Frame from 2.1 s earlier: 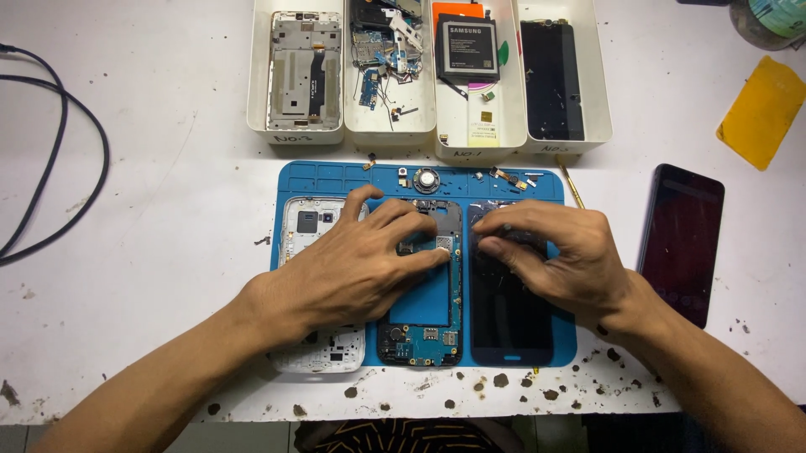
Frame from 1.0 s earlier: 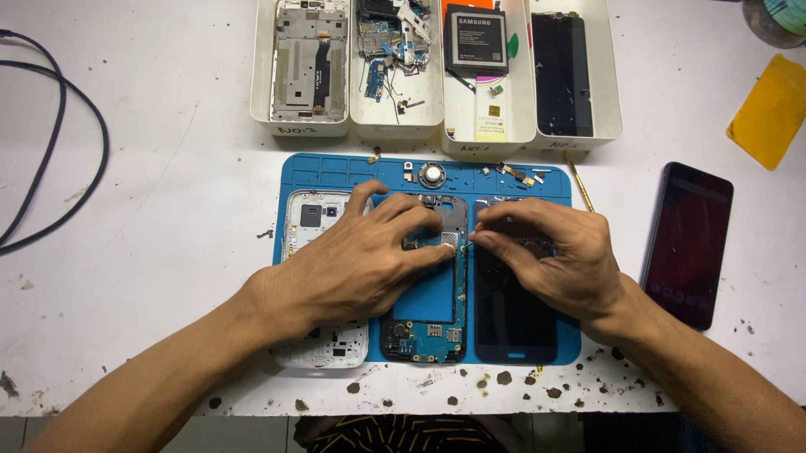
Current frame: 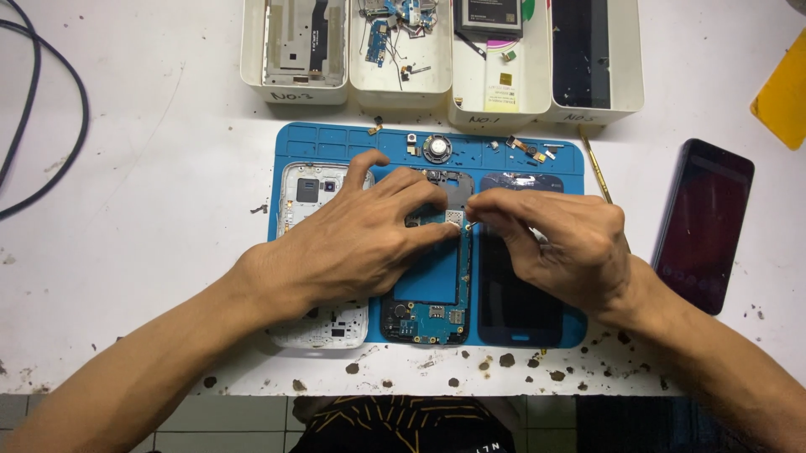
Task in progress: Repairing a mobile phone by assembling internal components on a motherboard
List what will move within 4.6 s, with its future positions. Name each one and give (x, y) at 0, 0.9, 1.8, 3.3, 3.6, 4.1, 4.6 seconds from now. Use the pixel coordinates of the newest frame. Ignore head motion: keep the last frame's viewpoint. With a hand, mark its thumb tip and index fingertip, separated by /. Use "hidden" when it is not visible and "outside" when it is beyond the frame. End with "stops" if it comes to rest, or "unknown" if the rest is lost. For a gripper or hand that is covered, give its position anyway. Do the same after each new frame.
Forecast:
left hand: (417, 240)/(457, 226) (485, 233)/(481, 171) (499, 226)/(468, 176) (498, 222)/(478, 169) (487, 229)/(480, 170) (482, 228)/(509, 168) (492, 225)/(503, 163)

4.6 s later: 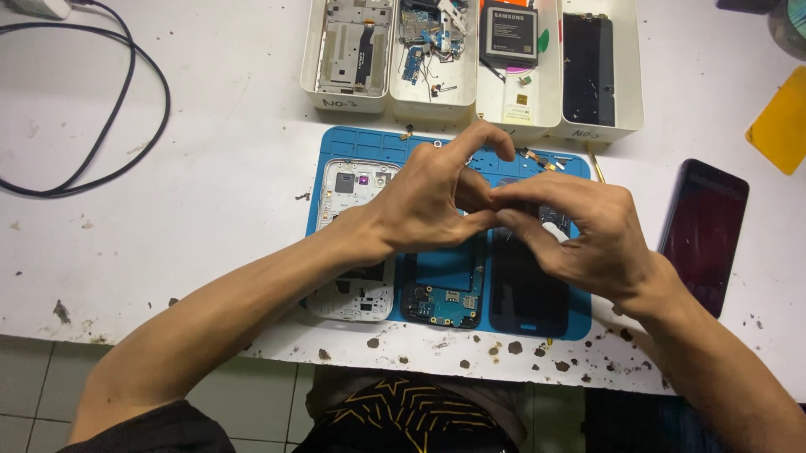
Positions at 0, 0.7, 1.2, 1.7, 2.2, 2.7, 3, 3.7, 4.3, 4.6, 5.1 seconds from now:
white phone midframe: (354, 239) (354, 239) (354, 239) (351, 244) (333, 228) (450, 244) (444, 245) (444, 247) (443, 247) (442, 244) (384, 222)
left hand: (507, 218)/(518, 162) (476, 225)/(496, 178) (460, 157)/(474, 132) (275, 268)/(337, 240) (292, 230)/(329, 236) (448, 290)/(477, 238) (438, 343)/(472, 180) (436, 339)/(484, 183) (432, 339)/(483, 184) (435, 336)/(483, 180) (386, 319)/(414, 146)

